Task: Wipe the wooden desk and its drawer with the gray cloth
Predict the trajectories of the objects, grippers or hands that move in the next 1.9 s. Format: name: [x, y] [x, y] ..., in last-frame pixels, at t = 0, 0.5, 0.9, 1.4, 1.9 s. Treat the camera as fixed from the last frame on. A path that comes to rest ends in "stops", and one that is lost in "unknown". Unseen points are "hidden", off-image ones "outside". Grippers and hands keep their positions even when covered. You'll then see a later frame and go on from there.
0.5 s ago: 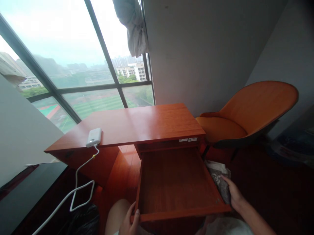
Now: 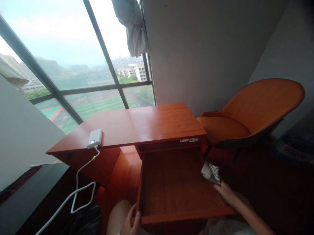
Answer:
gray patterned cloth: [211, 173] [209, 163] [206, 155] [209, 162] [221, 181]

